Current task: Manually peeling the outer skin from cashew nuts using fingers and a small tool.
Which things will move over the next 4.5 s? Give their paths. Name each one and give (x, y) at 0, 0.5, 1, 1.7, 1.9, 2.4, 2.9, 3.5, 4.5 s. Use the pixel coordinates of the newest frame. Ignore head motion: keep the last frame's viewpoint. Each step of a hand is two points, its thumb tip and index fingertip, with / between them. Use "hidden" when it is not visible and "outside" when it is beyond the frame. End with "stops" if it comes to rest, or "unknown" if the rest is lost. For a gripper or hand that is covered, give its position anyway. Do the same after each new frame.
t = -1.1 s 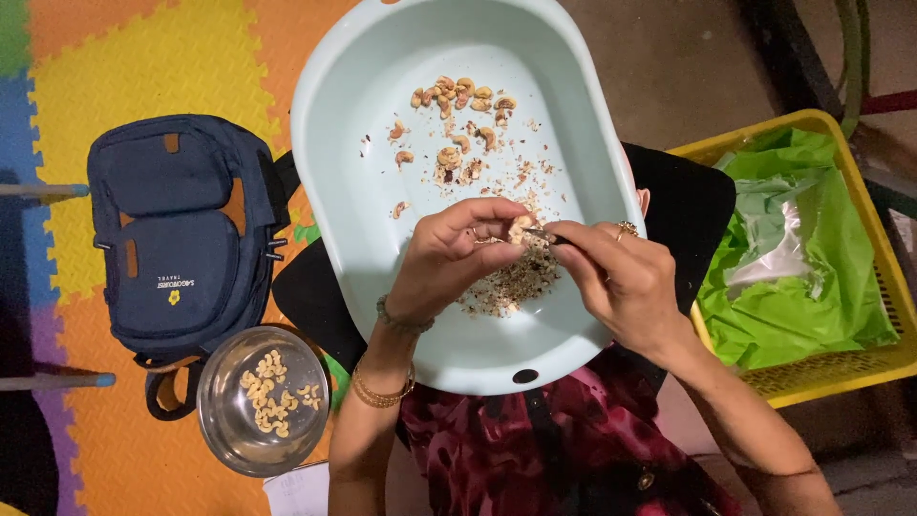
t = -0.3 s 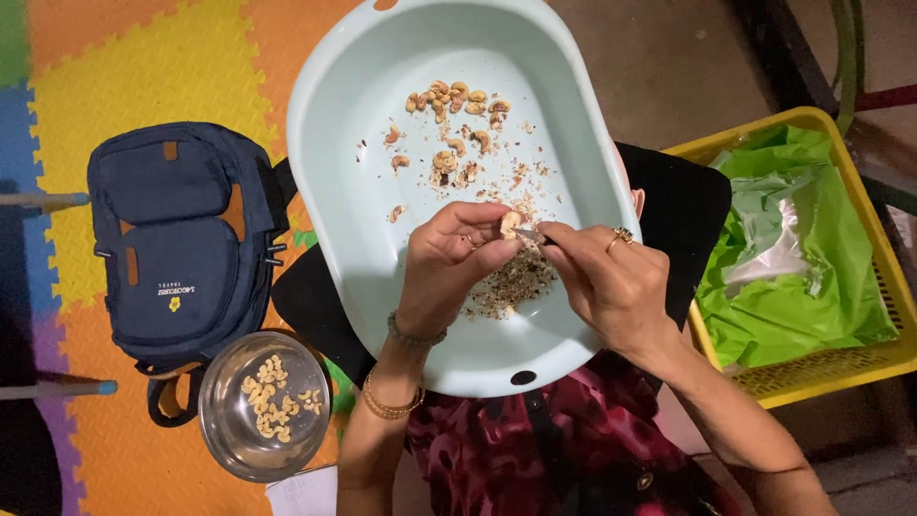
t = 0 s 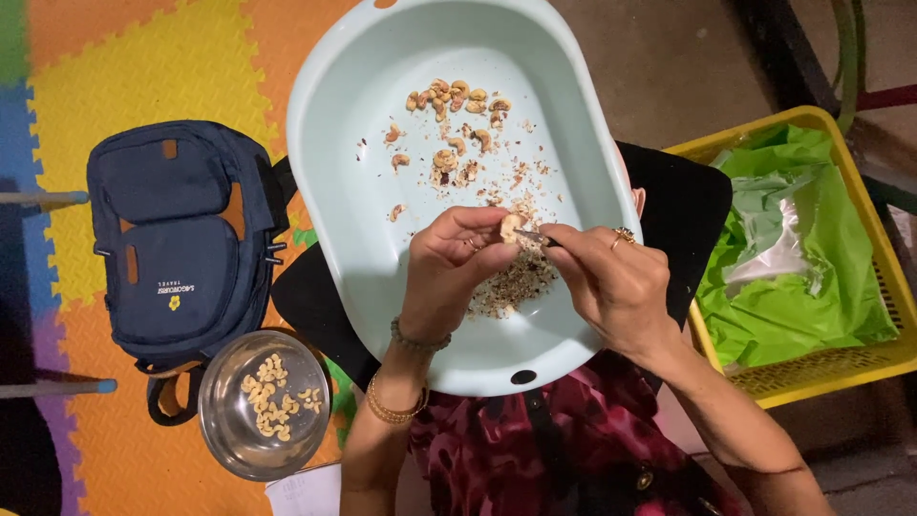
cashew nut: (510, 226) (512, 230) (510, 237) (512, 240) (513, 235) (517, 230) (522, 242) (525, 239) (517, 247)
small dark-handled peeling knife: (537, 238) (533, 240) (554, 226) (553, 237) (568, 239) (571, 221) (548, 243) (562, 244) (552, 249)
right hand: (553, 246)/(546, 237) (548, 247)/(538, 236) (554, 231)/(543, 217) (534, 250)/(531, 242) (523, 243)/(525, 217) (536, 234)/(537, 211) (555, 251)/(541, 239) (536, 249)/(527, 233) (556, 254)/(537, 235)

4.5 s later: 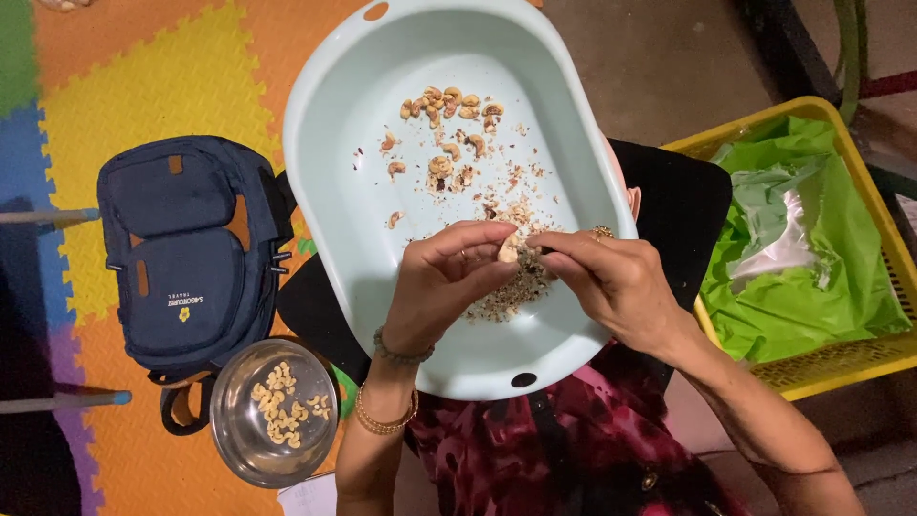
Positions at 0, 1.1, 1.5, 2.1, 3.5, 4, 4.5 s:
cashew nut: (509, 249) (502, 252) (484, 253) (495, 242) (502, 238) (482, 227) (484, 221)
small dark-handled peeling knife: (542, 251) (532, 255) (537, 258) (524, 259) (526, 255) (521, 246) (514, 243)
left hand: (508, 276)/(506, 234) (504, 279)/(505, 237) (484, 283)/(481, 244) (502, 263)/(489, 224) (501, 251)/(494, 226) (479, 232)/(480, 218) (479, 227)/(483, 213)
right hand: (545, 256)/(526, 238) (544, 264)/(534, 250) (551, 269)/(536, 254) (533, 268)/(526, 260) (535, 260)/(524, 252) (530, 257)/(519, 238) (531, 253)/(520, 237)

